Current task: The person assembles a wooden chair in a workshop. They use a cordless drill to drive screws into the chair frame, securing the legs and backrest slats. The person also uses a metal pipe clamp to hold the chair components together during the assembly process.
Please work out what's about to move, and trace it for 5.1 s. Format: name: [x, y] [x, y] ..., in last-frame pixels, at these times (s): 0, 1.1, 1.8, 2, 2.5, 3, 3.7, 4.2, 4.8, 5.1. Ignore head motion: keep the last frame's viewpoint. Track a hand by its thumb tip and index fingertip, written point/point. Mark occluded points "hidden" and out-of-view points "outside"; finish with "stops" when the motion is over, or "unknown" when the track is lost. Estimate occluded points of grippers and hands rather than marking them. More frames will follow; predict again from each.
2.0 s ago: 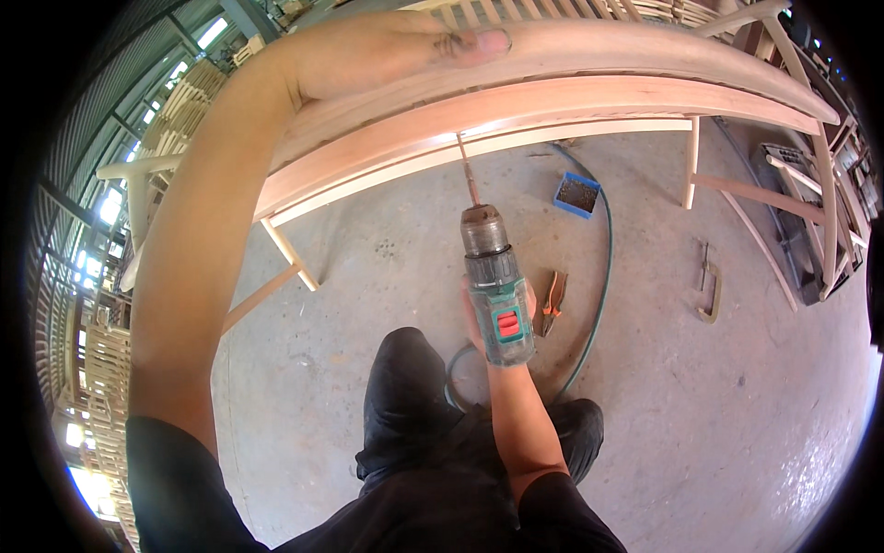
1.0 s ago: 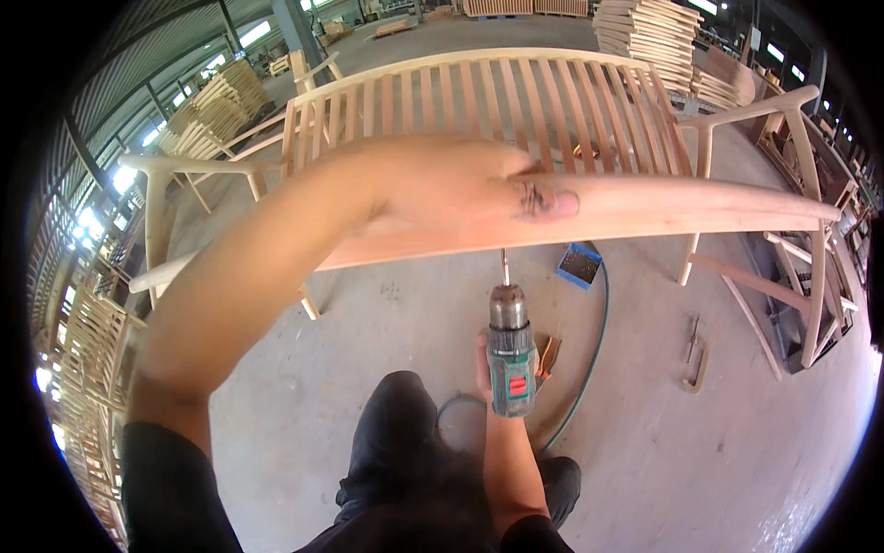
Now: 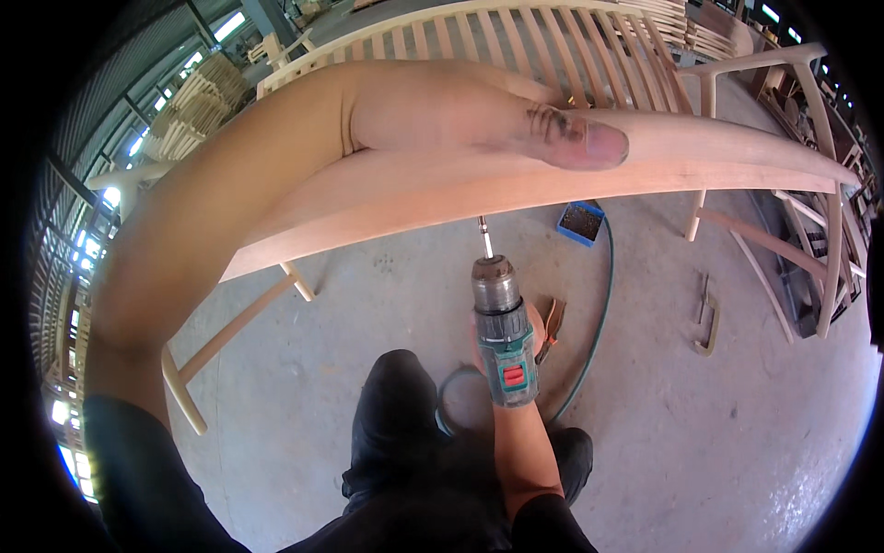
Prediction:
left hand: [605, 166]/[596, 131] [609, 202]/[591, 130] [603, 177]/[575, 115] [613, 180]/[585, 119] [611, 193]/[578, 123] [606, 192]/[583, 125] [623, 204]/[599, 133] [634, 213]/[611, 139] [714, 217]/[662, 155] [722, 204]/[650, 169]
right hand: [507, 306]/[487, 311] [485, 312]/[498, 303] [495, 307]/[506, 293] [501, 308]/[510, 295] [513, 308]/[519, 291] [503, 318]/[507, 298] [482, 318]/[481, 312] [481, 319]/[487, 306] [478, 318]/[493, 315] [499, 313]/[505, 297]

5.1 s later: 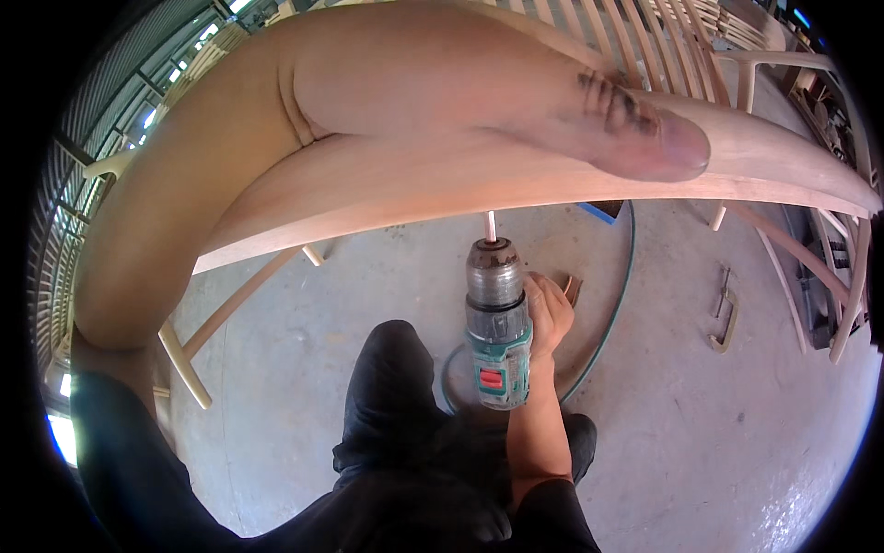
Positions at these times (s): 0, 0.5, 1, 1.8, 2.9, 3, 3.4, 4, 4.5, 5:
green and black cordless drill: [497, 326] [507, 328] [498, 324] [513, 309] [536, 287] [530, 290] [540, 345] [688, 441] [774, 414] [844, 312]
left hand: [807, 186]/[689, 135] [819, 153]/[674, 150] [784, 91]/[641, 131] [515, 126]/[410, 131] [563, 85]/[431, 169] [593, 68]/[445, 165] [585, 127]/[465, 142] [472, 224]/[456, 157] [423, 338]/[471, 249] [476, 322]/[480, 230]
right hand: [502, 291]/[510, 274] [501, 292]/[507, 278] [505, 284]/[510, 264] [472, 289]/[482, 290] [509, 269]/[521, 260] [512, 270]/[527, 258] [535, 326]/[549, 317] [665, 385]/[683, 374] [749, 373]/[777, 343] [808, 297]/[833, 259]

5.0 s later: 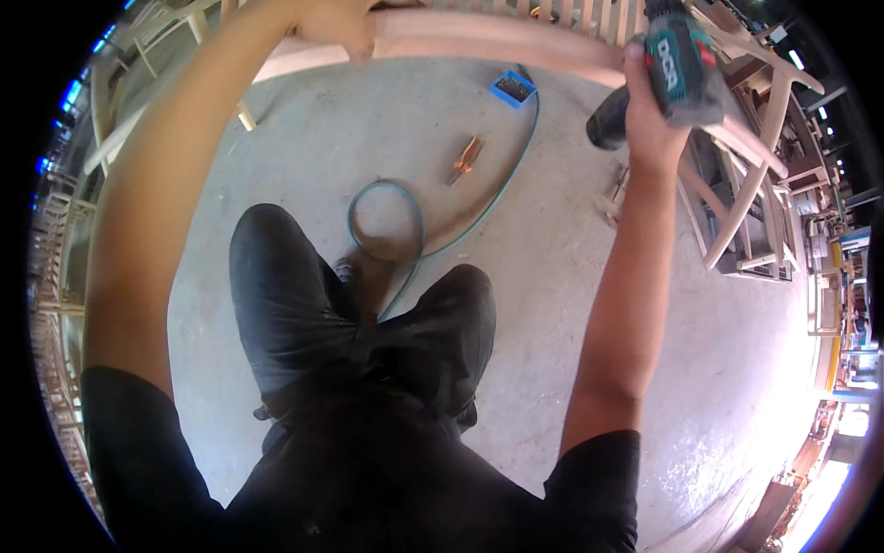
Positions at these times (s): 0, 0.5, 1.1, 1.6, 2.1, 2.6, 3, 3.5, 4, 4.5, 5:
green and black cordless drill: [674, 69] [663, 19] [666, 14] [658, 19] [642, 210] [545, 314] [548, 317] [546, 321] [552, 292] [508, 196] [496, 204]
left hand: [396, 47]/[407, 16] [226, 56]/[182, 56] [311, 109]/[284, 116] [293, 98]/[287, 103] [214, 156]/[248, 149] [242, 256]/[245, 251] [302, 307]/[301, 301] [396, 292]/[378, 208] [387, 293]/[376, 209] [394, 285]/[386, 209] [395, 288]/[398, 202]
right hand: [628, 49]/[651, 37] [620, 8]/[647, 2] [623, 6]/[648, 2] [617, 17]/[639, 17] [604, 178]/[633, 161] [521, 289]/[545, 267] [519, 294]/[536, 275] [537, 287]/[553, 270] [529, 296]/[552, 269] [496, 197]/[472, 190] [480, 217]/[475, 216]

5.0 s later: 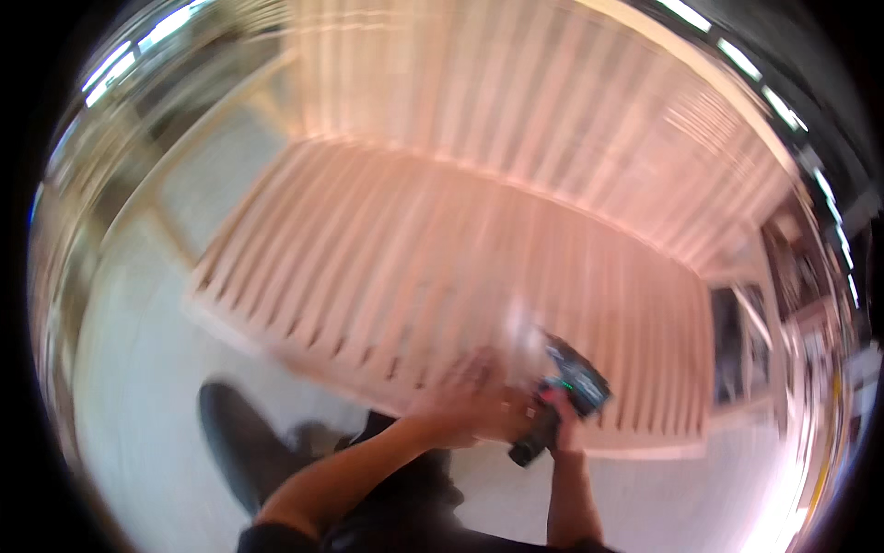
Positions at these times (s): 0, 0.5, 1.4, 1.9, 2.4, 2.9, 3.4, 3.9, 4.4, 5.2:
green and black cordless drill: [569, 384] [558, 386] [507, 389] outside outside outside outside [99, 329] [101, 135] [175, 71]
left hand: [486, 432]/[505, 374] [380, 423]/[396, 359] [370, 412]/[364, 372] [153, 527]/[159, 514] [200, 530]/[201, 526] outside [149, 534]/[153, 543] [83, 363]/[87, 370] [72, 224]/[76, 229] outside
right hand: [558, 393]/[552, 389] [538, 399]/[542, 387] [489, 396]/[501, 401] outside outside outside outside [91, 355]/[101, 338] [87, 145]/[100, 141] [159, 73]/[165, 79]

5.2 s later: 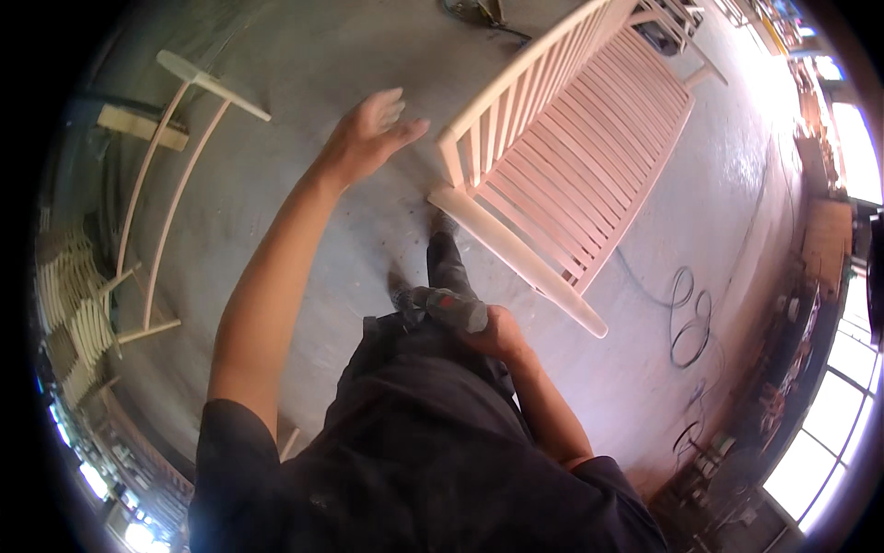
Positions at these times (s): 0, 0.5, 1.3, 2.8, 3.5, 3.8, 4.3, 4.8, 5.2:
green and black cordless drill: [450, 310] [523, 244] [561, 218] hidden [456, 66] [437, 98] [413, 117] [394, 134] [392, 137]
small metal screws: hidden hidden hidden hidden hidden hidden [449, 4] [459, 36] [473, 88]
left hand: [422, 127]/[394, 97] [478, 127]/[484, 123] [477, 127]/[488, 120] [363, 47]/[361, 50] [436, 1]/[432, 2] [459, 4]/[453, 6] [453, 3]/[450, 4] [519, 42]/[523, 47] [472, 84]/[472, 90]
right hand: [461, 332]/[465, 318] [519, 295]/[519, 279] [543, 267]/[545, 253] [371, 224]/[378, 241] [424, 107]/[423, 120] [408, 126]/[410, 141] [393, 142]/[387, 153] [377, 144]/[375, 160] [388, 162]/[382, 173]

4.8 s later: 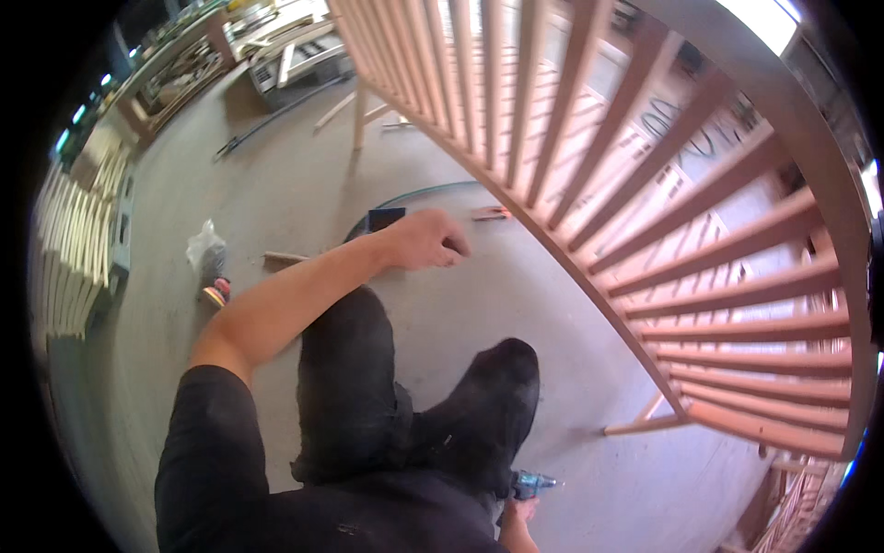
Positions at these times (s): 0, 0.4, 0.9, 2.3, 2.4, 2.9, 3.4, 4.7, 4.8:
small metal screws: [375, 370] [611, 402] [739, 435] [744, 426] [744, 425] hidden hidden hidden hidden
left hand: [455, 264]/[462, 257] [603, 404]/[615, 404] [739, 434]/[741, 431] [755, 407]/[756, 410] stops
right hand: [508, 496]/[530, 498] [547, 486]/[553, 490] [780, 436]/[777, 422] [777, 443]/[773, 426] stops

